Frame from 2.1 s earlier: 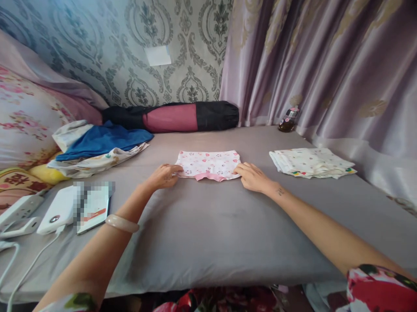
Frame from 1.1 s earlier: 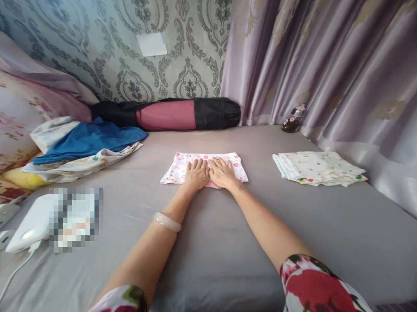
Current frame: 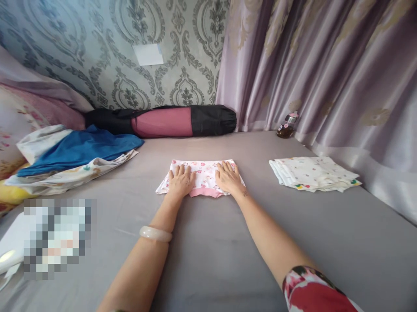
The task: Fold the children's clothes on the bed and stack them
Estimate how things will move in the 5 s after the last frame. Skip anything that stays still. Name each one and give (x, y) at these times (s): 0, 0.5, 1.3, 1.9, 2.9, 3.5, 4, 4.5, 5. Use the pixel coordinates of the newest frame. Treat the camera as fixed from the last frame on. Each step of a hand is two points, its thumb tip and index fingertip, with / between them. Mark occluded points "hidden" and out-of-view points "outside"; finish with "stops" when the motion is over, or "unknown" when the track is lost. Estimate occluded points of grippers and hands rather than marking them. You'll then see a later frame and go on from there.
left hand: (195, 172)/(191, 167) (186, 170)/(183, 167) (172, 172)/(168, 168) (161, 169)/(163, 164) (149, 169)/(145, 166) (151, 168)/(148, 165) (176, 168)/(176, 162) (189, 172)/(190, 168) (195, 174)/(197, 167)
right hand: (218, 171)/(219, 164) (225, 168)/(229, 161) (203, 170)/(205, 162) (191, 169)/(196, 162) (169, 168)/(175, 160) (166, 168)/(170, 161) (181, 172)/(182, 165) (199, 170)/(200, 163) (203, 168)/(202, 161)

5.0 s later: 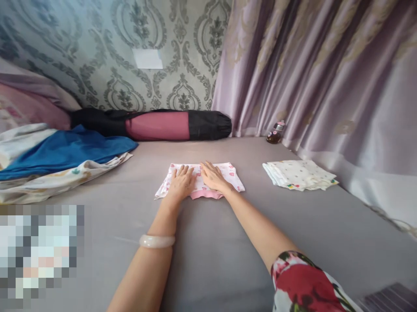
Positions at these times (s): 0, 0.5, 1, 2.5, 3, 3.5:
white and pink patterned child's shirt: (201, 179) (201, 180) (199, 180) (200, 179) (207, 178) (271, 167)
left hand: (195, 177)/(196, 170) (205, 185)/(201, 174) (200, 181)/(196, 172) (173, 176)/(167, 178) unknown
right hand: (203, 170)/(201, 164) (212, 174)/(211, 168) (220, 171)/(222, 165) (230, 175)/(233, 175) (237, 172)/(243, 173) (305, 159)/(306, 159)

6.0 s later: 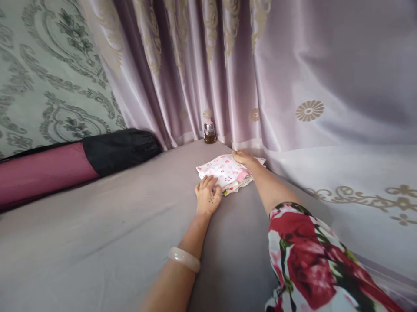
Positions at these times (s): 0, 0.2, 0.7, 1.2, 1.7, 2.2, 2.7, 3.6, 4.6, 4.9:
white and pink patterned child's shirt: (226, 170) (226, 171) (228, 173) (229, 173) (217, 179) stops
blue Pepsi T-shirt: outside outside outside outside outside outside outside outside (1, 247) (36, 245)
left hand: (217, 187)/(219, 180) (217, 187)/(218, 180) (209, 185)/(213, 178) (165, 207)/(166, 196) (118, 226)/(118, 216) (88, 237)/(92, 227) outside/(1, 265) outside (37, 203)/(49, 197) (87, 201)/(96, 198)
right hand: (231, 151)/(234, 153) (231, 151)/(232, 153) (218, 165)/(217, 163) (217, 166)/(218, 163) (200, 182)/(197, 170) (187, 185)/(185, 168) (90, 252)/(102, 231) (87, 255)/(96, 234) (99, 229)/(104, 217) (118, 204)/(120, 195)

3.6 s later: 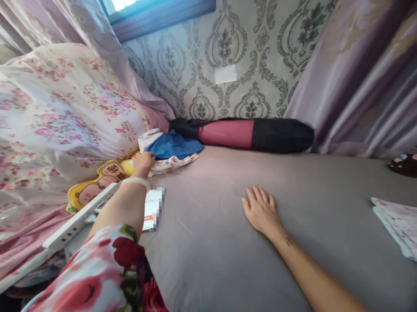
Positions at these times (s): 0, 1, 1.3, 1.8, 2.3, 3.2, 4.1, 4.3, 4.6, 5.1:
blue Pepsi T-shirt: (173, 146) (224, 166) (235, 175) (241, 178) (294, 193) (283, 203) (283, 203) (282, 200) (287, 202) (279, 186)
left hand: (154, 157)/(154, 157) (249, 153)/(247, 153) (275, 169)/(272, 168) (275, 184)/(274, 175) (282, 167)/(282, 165) (270, 175)/(267, 182) (255, 176)/(254, 178) (246, 167)/(246, 168) (245, 169)/(247, 167) (230, 134)/(233, 131)
right hand: (245, 200)/(247, 189) (262, 190)/(261, 184) (287, 184)/(282, 176) (300, 176)/(296, 177) (335, 168)/(328, 177) (314, 179)/(313, 184) (316, 182)/(315, 184) (315, 183)/(311, 182) (329, 186)/(320, 182) (400, 160)/(390, 162)

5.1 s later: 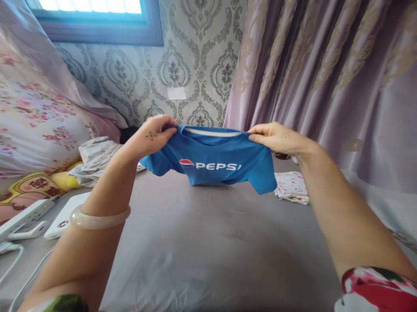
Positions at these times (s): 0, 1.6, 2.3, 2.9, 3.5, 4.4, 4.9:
blue Pepsi T-shirt: (210, 162) (214, 144) (208, 145) (198, 177) (206, 216) (208, 212) (208, 203)
left hand: (176, 130)/(179, 130) (189, 102)/(191, 100) (176, 96)/(178, 92) (138, 65)/(145, 67) (187, 165)/(189, 165) (195, 163)/(193, 165) (196, 160)/(196, 162)
right hand: (244, 139)/(245, 141) (245, 103)/(242, 106) (251, 100)/(248, 101) (279, 68)/(271, 77) (227, 162)/(226, 164) (220, 165)/(221, 167) (220, 162)/(220, 164)

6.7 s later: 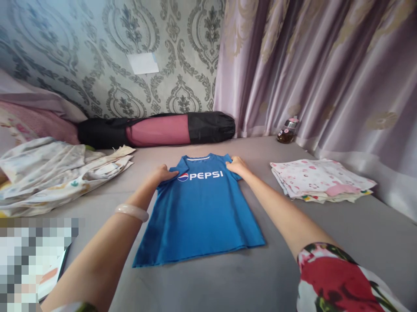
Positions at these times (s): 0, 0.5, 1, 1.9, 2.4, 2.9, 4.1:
left hand: (179, 172)/(168, 172) (179, 173)/(177, 170) (182, 173)/(179, 172) (179, 174)/(178, 171) (157, 166)/(157, 166) (157, 166)/(158, 166) (148, 167)/(147, 168)
right hand: (227, 162)/(229, 163) (221, 164)/(226, 160) (223, 164)/(224, 163) (222, 169)/(221, 164) (240, 155)/(240, 157) (241, 160)/(246, 154) (242, 164)/(241, 159)

